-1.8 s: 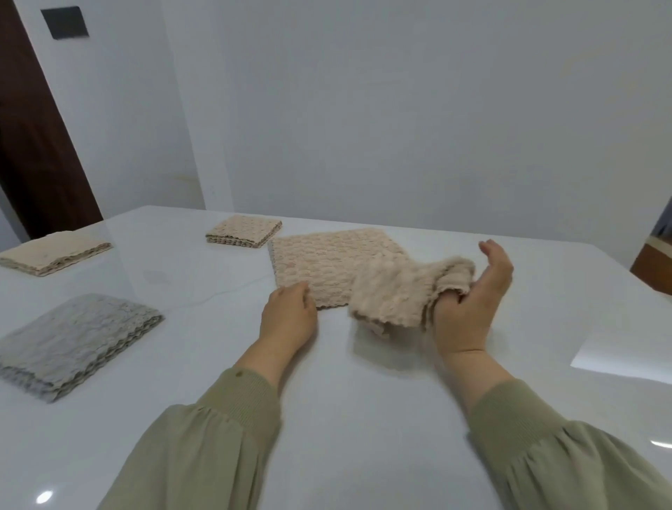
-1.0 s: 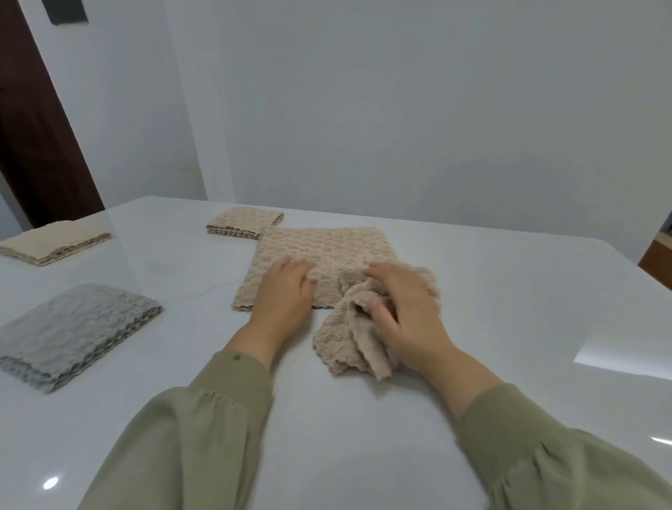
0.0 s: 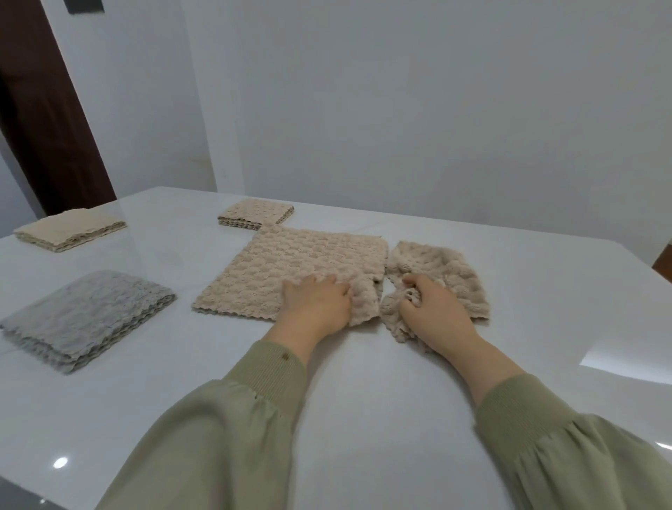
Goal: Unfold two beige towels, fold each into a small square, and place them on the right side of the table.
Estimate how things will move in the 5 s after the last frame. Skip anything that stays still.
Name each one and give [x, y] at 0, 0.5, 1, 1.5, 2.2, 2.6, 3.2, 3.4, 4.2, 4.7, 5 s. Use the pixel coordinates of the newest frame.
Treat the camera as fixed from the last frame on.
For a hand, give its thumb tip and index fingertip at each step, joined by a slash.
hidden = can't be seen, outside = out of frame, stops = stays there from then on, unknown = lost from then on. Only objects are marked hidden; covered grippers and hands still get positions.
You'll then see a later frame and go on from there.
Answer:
beige textured towel: [436, 276] [422, 291] [425, 340] [410, 323] [372, 333] [398, 336] [398, 336] [405, 338] [393, 328] [386, 324] [382, 328]
left hand: [344, 291]/[342, 287] [415, 306]/[398, 321] [384, 274]/[385, 296] [387, 286]/[388, 286] [372, 304]/[364, 272] [376, 314]/[367, 281] [401, 352]/[399, 348] [404, 333]/[408, 339] [330, 325]/[309, 315] [293, 275]/[288, 249] [334, 273]/[332, 258]
right hand: [402, 295]/[403, 273] [434, 296]/[433, 296] [464, 289]/[470, 288] [439, 300]/[431, 288] [416, 306]/[432, 322] [497, 274]/[514, 261] [406, 333]/[420, 296] [423, 323]/[434, 289] [362, 329]/[376, 293] [366, 326]/[380, 297] [424, 287]/[433, 269]

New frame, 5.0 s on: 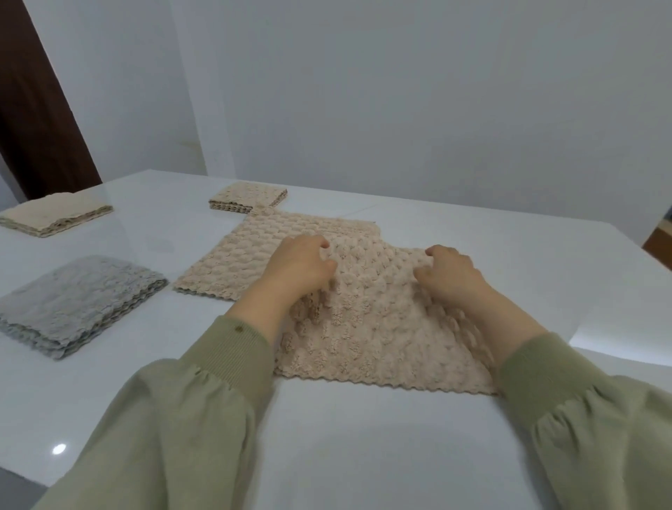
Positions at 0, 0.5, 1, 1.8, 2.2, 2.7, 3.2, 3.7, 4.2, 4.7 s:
beige textured towel: [378, 310] [381, 317] [389, 311] [384, 272] [377, 276] [377, 279] [379, 279] [377, 279] [379, 277] [374, 281]
left hand: [330, 256]/[327, 241] [322, 241]/[313, 255] [320, 231]/[318, 243] [315, 228]/[323, 238] [298, 268]/[307, 263] [301, 275]/[308, 273] [349, 306]/[350, 292] [335, 294]/[338, 292] [329, 272]/[334, 276] [334, 298]/[338, 300]
right hand: [420, 269]/[429, 252] [446, 263]/[460, 261] [449, 249]/[463, 260] [461, 239]/[450, 249] [470, 275]/[460, 269] [472, 287]/[462, 283] [394, 310]/[396, 307] [412, 306]/[406, 307] [428, 287]/[416, 288] [416, 310]/[406, 318]

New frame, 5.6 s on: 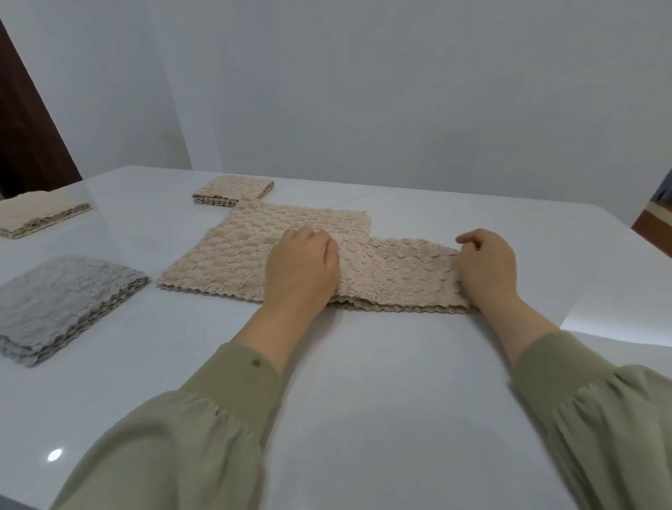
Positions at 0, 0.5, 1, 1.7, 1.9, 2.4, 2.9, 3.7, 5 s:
beige textured towel: [378, 272] [375, 274] [375, 275] [373, 275] [373, 275] [373, 276] [379, 275] [397, 271] [380, 325]
left hand: [328, 234]/[327, 252] [347, 264]/[328, 240] [344, 264]/[327, 241] [338, 264]/[331, 242] [338, 265]/[330, 242] [340, 262]/[330, 239] [361, 277]/[346, 244] [371, 256]/[367, 249] [339, 257]/[328, 272]
right hand: [474, 246]/[454, 242] [452, 274]/[431, 255] [487, 221]/[481, 202] [404, 262]/[405, 245] [456, 246]/[451, 265] [441, 257]/[449, 247] [443, 254]/[444, 245] [386, 228]/[377, 220] [409, 252]/[405, 243]

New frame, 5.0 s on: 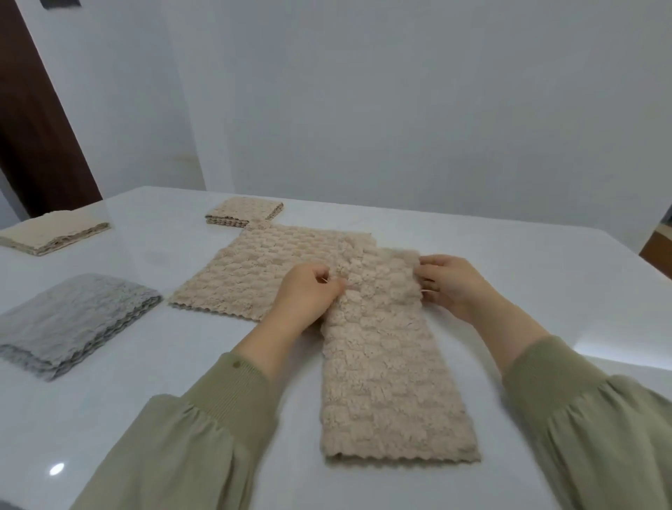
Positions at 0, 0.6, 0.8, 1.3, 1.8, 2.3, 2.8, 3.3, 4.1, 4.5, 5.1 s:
beige textured towel: [383, 347] [371, 335] [370, 311] [372, 294] [366, 301] [366, 303] [370, 304] [371, 305] [372, 305] [367, 306] [358, 308]
left hand: [344, 280]/[333, 295] [330, 254]/[333, 255] [316, 244]/[325, 241] [335, 268]/[335, 260] [334, 303]/[335, 285] [337, 314]/[338, 294] [362, 308]/[353, 273] [359, 311]/[354, 275] [358, 314]/[353, 275] [359, 318]/[355, 276] [333, 268]/[319, 286]
right hand: [412, 275]/[409, 266] [408, 266]/[407, 267] [414, 230]/[411, 235] [405, 262]/[404, 255] [417, 299]/[406, 291] [419, 307]/[405, 302] [419, 309]/[403, 305] [394, 337]/[398, 322] [418, 320]/[408, 332] [387, 266]/[377, 246] [375, 288]/[376, 266]

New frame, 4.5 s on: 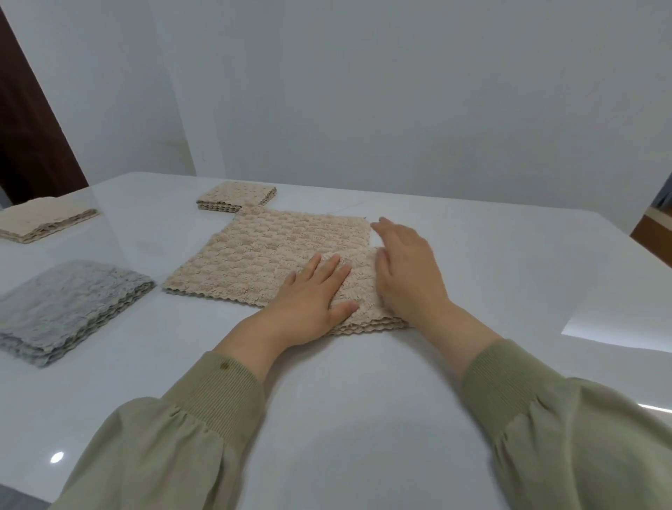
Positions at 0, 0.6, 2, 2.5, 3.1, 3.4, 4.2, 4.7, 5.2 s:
beige textured towel: [362, 288] [353, 290] [420, 253] [439, 241] [445, 214] [448, 211] [459, 210] stops
beige textured towel: [273, 250] [273, 250] [273, 250] [273, 250] [273, 250] [273, 250] [273, 250] [273, 250] [287, 253]
left hand: [355, 301]/[350, 259] [328, 251]/[314, 270] [363, 275]/[354, 242] [372, 257]/[360, 256] [378, 253]/[368, 245] [378, 253]/[368, 243] [378, 253]/[371, 246] [330, 265]/[335, 258] [304, 301]/[309, 286]
right hand: [382, 248]/[372, 228] [370, 271]/[371, 249] [451, 250]/[464, 213] [404, 260]/[415, 240] [416, 228]/[428, 214] [418, 225]/[431, 211] [415, 226]/[421, 217] [371, 251]/[374, 237] [333, 311]/[329, 287]

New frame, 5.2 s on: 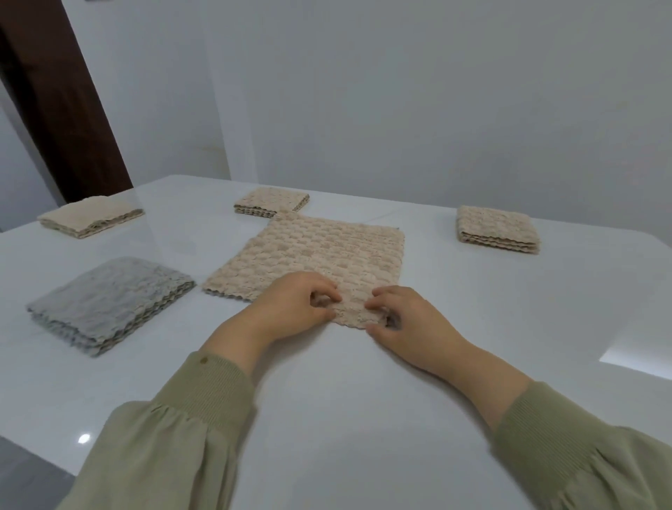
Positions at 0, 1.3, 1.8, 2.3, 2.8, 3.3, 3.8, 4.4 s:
beige textured towel: [320, 261] [337, 252] [347, 269] [422, 225] [409, 271] [428, 255] [411, 314] [402, 298]
gray textured towel: hidden [324, 303] [324, 303] [324, 303] [314, 267] [309, 268] [305, 272] [305, 272]
left hand: [338, 311]/[343, 295] [300, 276]/[315, 270] [354, 290]/[369, 265] [308, 271]/[329, 258] [360, 293]/[355, 279] [328, 256]/[316, 295] [426, 334]/[413, 290] [372, 284]/[389, 283]
right hand: [367, 323]/[364, 298] [405, 272]/[399, 286] [349, 303]/[357, 278] [452, 213]/[447, 192] [375, 316]/[390, 275] [457, 210]/[436, 212] [419, 288]/[428, 294] [428, 304]/[432, 308]

